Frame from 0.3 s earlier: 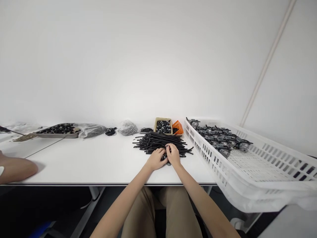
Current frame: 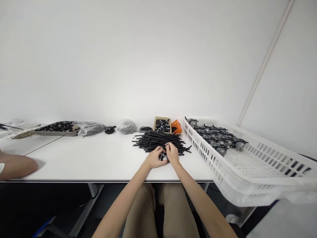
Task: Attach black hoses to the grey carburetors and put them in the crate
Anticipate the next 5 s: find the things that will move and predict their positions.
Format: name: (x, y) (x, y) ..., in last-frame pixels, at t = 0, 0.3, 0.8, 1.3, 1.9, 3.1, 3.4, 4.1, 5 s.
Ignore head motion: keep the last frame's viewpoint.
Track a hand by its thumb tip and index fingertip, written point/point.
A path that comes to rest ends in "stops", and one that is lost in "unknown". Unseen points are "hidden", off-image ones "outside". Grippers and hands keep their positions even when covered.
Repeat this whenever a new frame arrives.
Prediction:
small grey carburetor part with short black hoses: (163, 157) (163, 157) (161, 155) (162, 154) (161, 154) (162, 153) (160, 152) (160, 151) (162, 150)
left hand: (167, 161)/(167, 154) (167, 161)/(167, 153) (163, 158)/(165, 152) (160, 156)/(163, 152) (158, 154)/(161, 151) (161, 153)/(161, 149) (159, 151)/(160, 149) (159, 153)/(159, 148) (158, 156)/(160, 147)
right hand: (168, 145)/(165, 146) (167, 145)/(164, 147) (166, 146)/(164, 149) (166, 146)/(164, 149) (165, 147)/(164, 150) (164, 147)/(164, 148) (163, 149)/(162, 147) (165, 149)/(161, 147) (167, 146)/(164, 144)

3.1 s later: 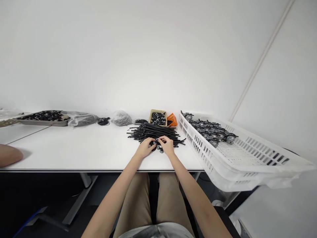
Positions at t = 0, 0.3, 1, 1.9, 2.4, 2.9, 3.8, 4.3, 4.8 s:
left hand: (155, 144)/(156, 141) (153, 142)/(155, 141) (153, 144)/(154, 140) (152, 148)/(155, 139) (152, 146)/(155, 142) (152, 143)/(152, 140) (149, 141)/(150, 140) (151, 142)/(151, 138) (152, 143)/(154, 141)

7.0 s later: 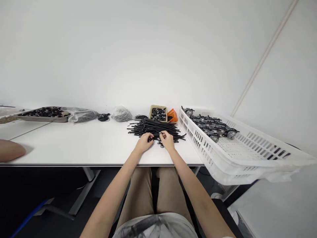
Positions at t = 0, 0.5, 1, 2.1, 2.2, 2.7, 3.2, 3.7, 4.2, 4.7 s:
left hand: (152, 141)/(154, 138) (152, 141)/(154, 138) (152, 141)/(154, 139) (152, 141)/(154, 139) (152, 141)/(154, 139) (152, 140)/(153, 138) (153, 138)/(152, 136) (153, 137)/(148, 140) stops

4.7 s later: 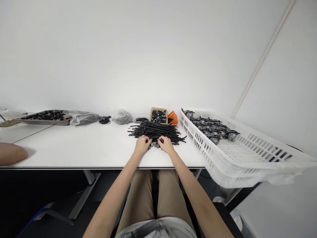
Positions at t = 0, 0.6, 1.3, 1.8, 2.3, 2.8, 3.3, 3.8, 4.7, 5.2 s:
left hand: (151, 139)/(149, 144) (151, 137)/(150, 143) (150, 135)/(151, 145) (150, 135)/(151, 145) (147, 134)/(149, 138) (146, 138)/(148, 135) (143, 134)/(145, 133) (148, 135)/(147, 133) (151, 137)/(151, 138) (152, 139)/(152, 140)

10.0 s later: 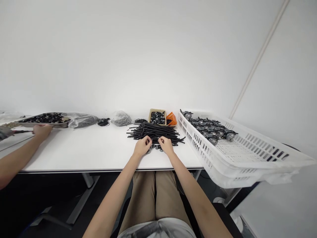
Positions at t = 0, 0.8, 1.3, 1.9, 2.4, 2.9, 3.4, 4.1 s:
right hand: (159, 138)/(159, 143) (156, 146)/(155, 147) (155, 148)/(154, 149) (155, 147)/(154, 148) (160, 141)/(159, 145) (159, 142)/(160, 148) (158, 143)/(159, 149) (157, 145)/(157, 148)

